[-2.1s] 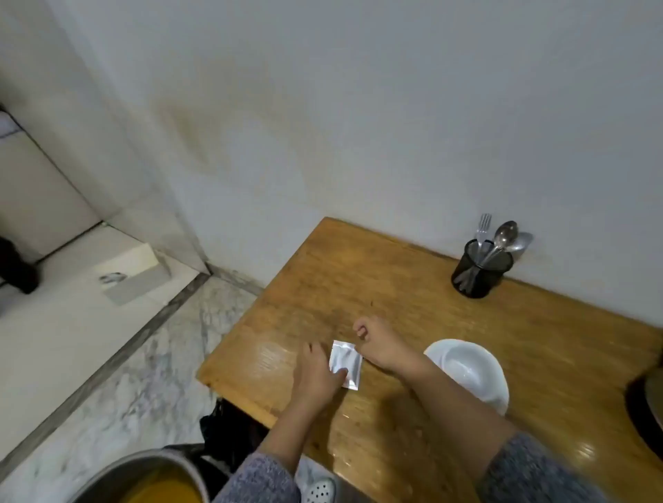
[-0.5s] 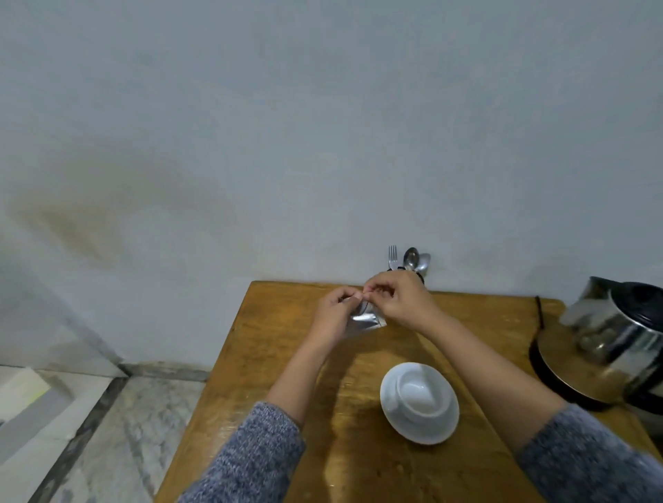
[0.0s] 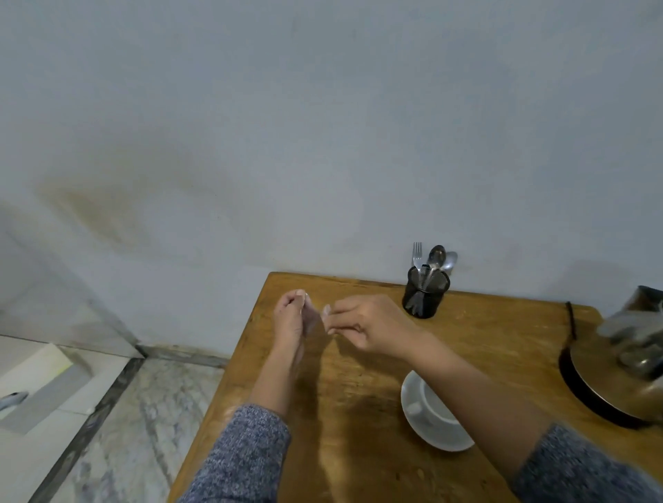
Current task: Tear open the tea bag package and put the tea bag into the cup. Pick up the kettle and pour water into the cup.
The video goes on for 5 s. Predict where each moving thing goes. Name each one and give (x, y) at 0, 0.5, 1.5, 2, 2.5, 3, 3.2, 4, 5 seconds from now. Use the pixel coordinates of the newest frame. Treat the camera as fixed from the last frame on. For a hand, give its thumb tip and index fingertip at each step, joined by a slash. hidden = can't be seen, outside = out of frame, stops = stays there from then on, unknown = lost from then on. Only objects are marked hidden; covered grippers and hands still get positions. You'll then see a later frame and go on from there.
silver foil tea packet: (308, 311) (271, 330) (459, 327) (471, 383) (446, 384) (447, 388) (448, 387) (449, 389) (344, 402)
narrow silver foil strip: (326, 314) (322, 404) (328, 416) (331, 421) (331, 421) (331, 421) (331, 421) (331, 421) hidden
left hand: (303, 294)/(308, 304) (261, 311)/(268, 322) (441, 326)/(443, 318) (461, 373)/(467, 365) (433, 379)/(433, 375) (437, 381)/(439, 378) (437, 382)/(439, 378) (437, 382)/(438, 379) (328, 400)/(329, 392)
right hand: (332, 326)/(326, 332) (326, 390)/(324, 390) (461, 335)/(466, 335) (477, 381)/(491, 385) (452, 376)/(452, 379) (457, 379)/(453, 383) (457, 381)/(457, 387) (460, 385)/(459, 388) (355, 400)/(362, 398)

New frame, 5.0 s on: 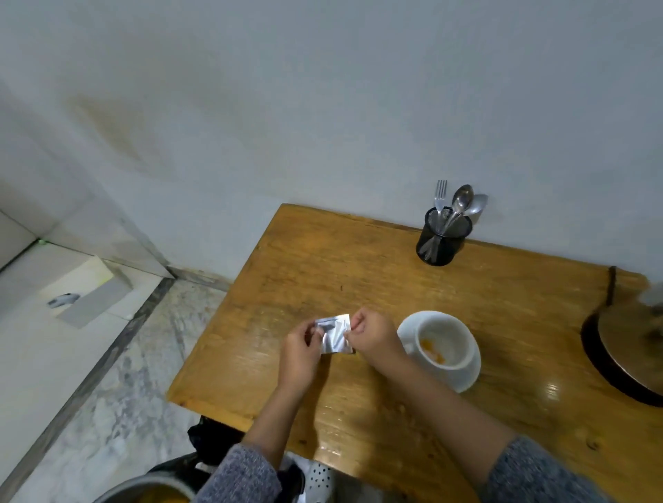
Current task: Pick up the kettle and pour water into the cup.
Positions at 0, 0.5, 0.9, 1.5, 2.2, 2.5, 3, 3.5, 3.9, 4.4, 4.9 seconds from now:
silver foil tea packet: (335, 334) (327, 351) stops
steel electric kettle with black handle: (632, 344) (632, 344) (632, 344) (632, 344) outside outside (560, 331) (538, 330) (533, 325) stops
left hand: (320, 330)/(322, 323) (311, 349)/(316, 330) (320, 356)/(324, 343) (404, 338)/(413, 343) (410, 343)/(415, 348) (414, 347)/(421, 349) (413, 342)/(419, 342) (413, 339)/(419, 337) stops
right hand: (347, 334)/(352, 332) (340, 347)/(337, 346) (365, 350)/(361, 351) outside outside outside outside (588, 260)/(613, 297) (572, 255)/(597, 291) (569, 255)/(598, 288) (562, 253)/(588, 288)

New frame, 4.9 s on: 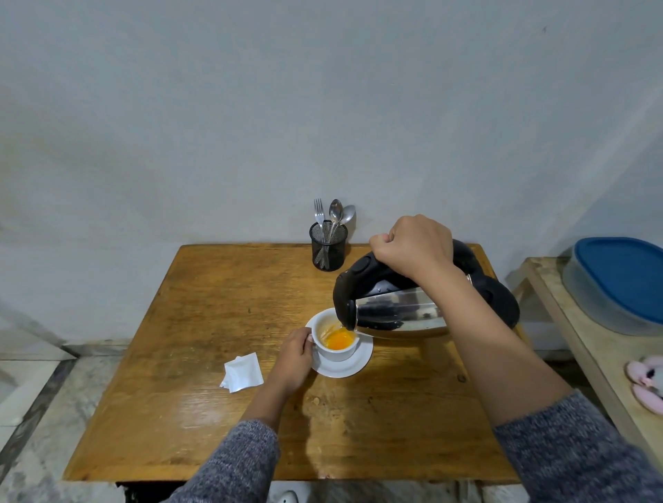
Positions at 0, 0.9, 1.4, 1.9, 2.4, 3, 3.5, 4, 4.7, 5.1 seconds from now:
steel electric kettle with black handle: (399, 298) (401, 296) (403, 298) (402, 299) (405, 297) (404, 301) (406, 300) (404, 301) (435, 299) (483, 267)
right hand: (383, 234)/(400, 254) (383, 232)/(399, 255) (385, 233)/(402, 254) (385, 235)/(402, 256) (388, 234)/(405, 253) (386, 236)/(405, 256) (385, 236)/(404, 256) (387, 236)/(406, 256) (516, 244)/(501, 266) (590, 266)/(570, 272)

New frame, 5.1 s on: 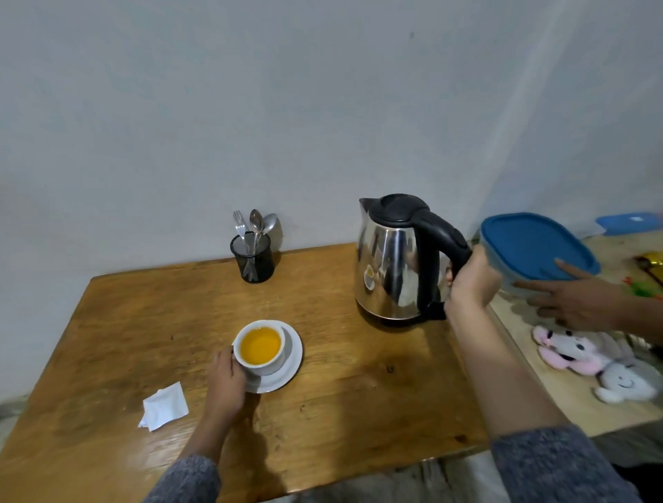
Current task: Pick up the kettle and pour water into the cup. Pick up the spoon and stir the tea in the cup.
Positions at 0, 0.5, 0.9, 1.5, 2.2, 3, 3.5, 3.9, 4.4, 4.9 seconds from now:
steel electric kettle with black handle: (399, 259) (423, 262) (416, 264) (420, 263) stops
metal spoon: (256, 229) (256, 229) (256, 229) (256, 229) (256, 229) (254, 222) (232, 243) (273, 315) (260, 334) (256, 337)
right hand: (473, 248)/(458, 256) (494, 268)/(480, 275) (487, 271)/(476, 276) (463, 231)/(452, 228) (264, 239)/(257, 244) (257, 244)/(253, 242) (244, 261)/(250, 263) (289, 304)/(294, 309) (258, 320)/(258, 323) (244, 325)/(248, 328)

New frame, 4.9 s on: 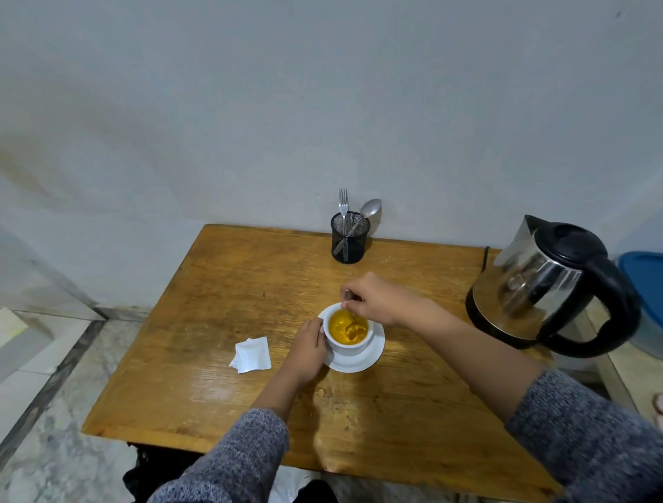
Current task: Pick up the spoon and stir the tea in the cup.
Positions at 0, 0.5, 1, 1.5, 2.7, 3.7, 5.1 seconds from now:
metal spoon: (351, 317) (352, 313) (346, 325) (356, 317) (349, 314) (352, 317) (405, 286)
right hand: (342, 303)/(344, 307) (351, 295)/(348, 301) (341, 309)/(341, 316) (350, 300)/(349, 306) (349, 296)/(347, 301) (352, 299)/(351, 304) (442, 293)/(440, 290)

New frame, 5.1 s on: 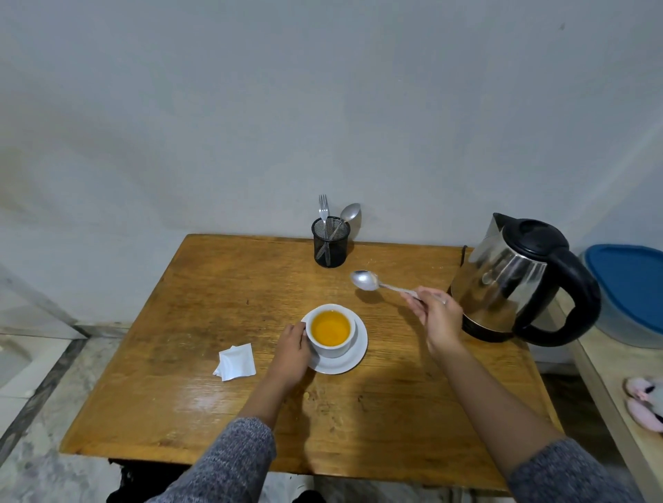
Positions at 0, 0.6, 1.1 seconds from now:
metal spoon: (383, 286) (387, 334) (387, 333)
right hand: (419, 291)/(417, 288) (393, 360)/(396, 349) (390, 364)/(388, 358)

